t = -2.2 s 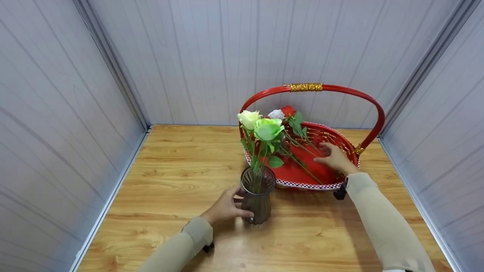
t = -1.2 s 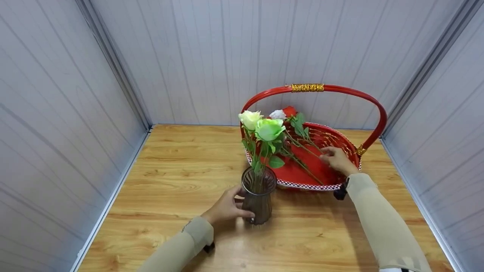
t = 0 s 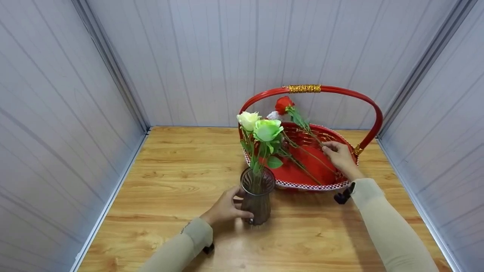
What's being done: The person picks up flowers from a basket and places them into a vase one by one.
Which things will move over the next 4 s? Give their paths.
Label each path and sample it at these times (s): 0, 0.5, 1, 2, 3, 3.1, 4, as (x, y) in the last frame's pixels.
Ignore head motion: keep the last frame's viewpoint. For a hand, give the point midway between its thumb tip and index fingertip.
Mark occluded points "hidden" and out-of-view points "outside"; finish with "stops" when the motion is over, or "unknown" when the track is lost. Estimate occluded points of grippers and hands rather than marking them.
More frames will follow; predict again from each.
red rose: (299, 121) (300, 119) (295, 118) (307, 119) (333, 132) (335, 134) (344, 125)
right hand: (320, 145) (319, 146) (313, 146) (300, 155) (304, 162) (304, 163) (306, 158)

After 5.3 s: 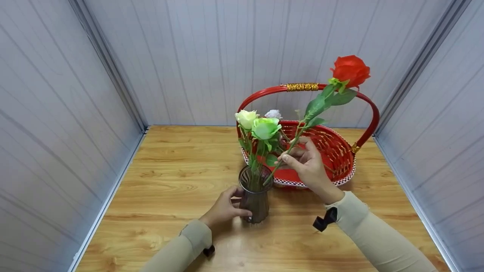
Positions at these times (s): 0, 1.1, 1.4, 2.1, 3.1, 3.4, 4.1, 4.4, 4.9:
red rose: (316, 108) (277, 126) (268, 130) (269, 139) (284, 167) stops
right hand: (283, 148) (262, 166) (257, 169) (258, 174) (274, 171) (284, 168) (302, 169) (308, 167) (309, 162)

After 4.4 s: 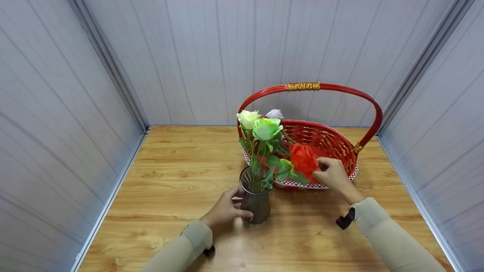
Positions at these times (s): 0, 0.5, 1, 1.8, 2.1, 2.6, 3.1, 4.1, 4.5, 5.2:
right hand: (310, 168) (311, 162) (313, 159) (307, 159) (303, 162) (306, 169) (305, 169) (310, 162) (312, 157) (314, 155)

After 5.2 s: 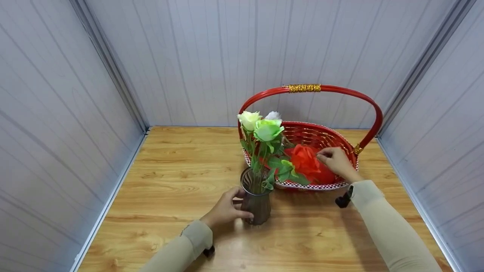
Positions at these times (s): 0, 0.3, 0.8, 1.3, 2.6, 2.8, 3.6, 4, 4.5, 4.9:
pink carnation: (290, 145) (297, 142) (300, 138) (302, 134) (318, 126) (319, 127) (330, 128) (337, 123) (345, 117) (341, 121)
right hand: (314, 155) (318, 153) (320, 150) (322, 148) (311, 153) (312, 155) (312, 161) (317, 156) (325, 150) (322, 157)

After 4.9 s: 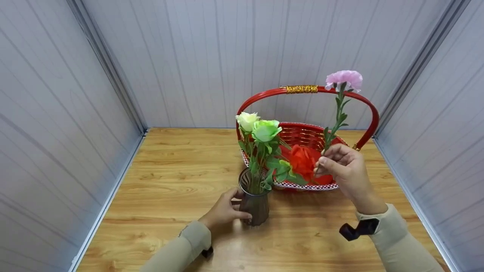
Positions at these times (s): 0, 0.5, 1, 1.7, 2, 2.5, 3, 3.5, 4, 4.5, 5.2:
pink carnation: (338, 121) (323, 129) (304, 130) (293, 125) (268, 132) (256, 139) (238, 162) (241, 173) stops
right hand: (319, 157) (299, 170) (275, 164) (264, 161) (257, 172) (252, 176) (251, 179) (256, 179) (269, 187) (282, 187) (297, 178)

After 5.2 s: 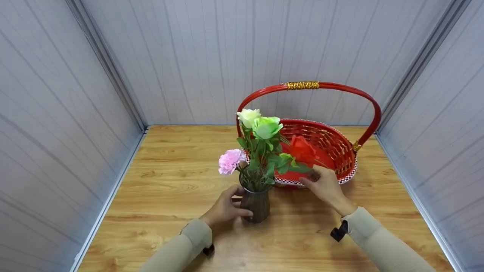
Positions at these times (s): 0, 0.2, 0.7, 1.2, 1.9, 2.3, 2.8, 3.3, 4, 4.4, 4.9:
white flower: (284, 141) (284, 141) (284, 141) (284, 141) (284, 141) (284, 141) (284, 141) (285, 140) (286, 133) (287, 129) (286, 129)
right hand: (298, 175) (303, 175) (308, 167) (311, 162) (309, 158) (309, 159) (307, 160) (307, 158) (312, 151) stops

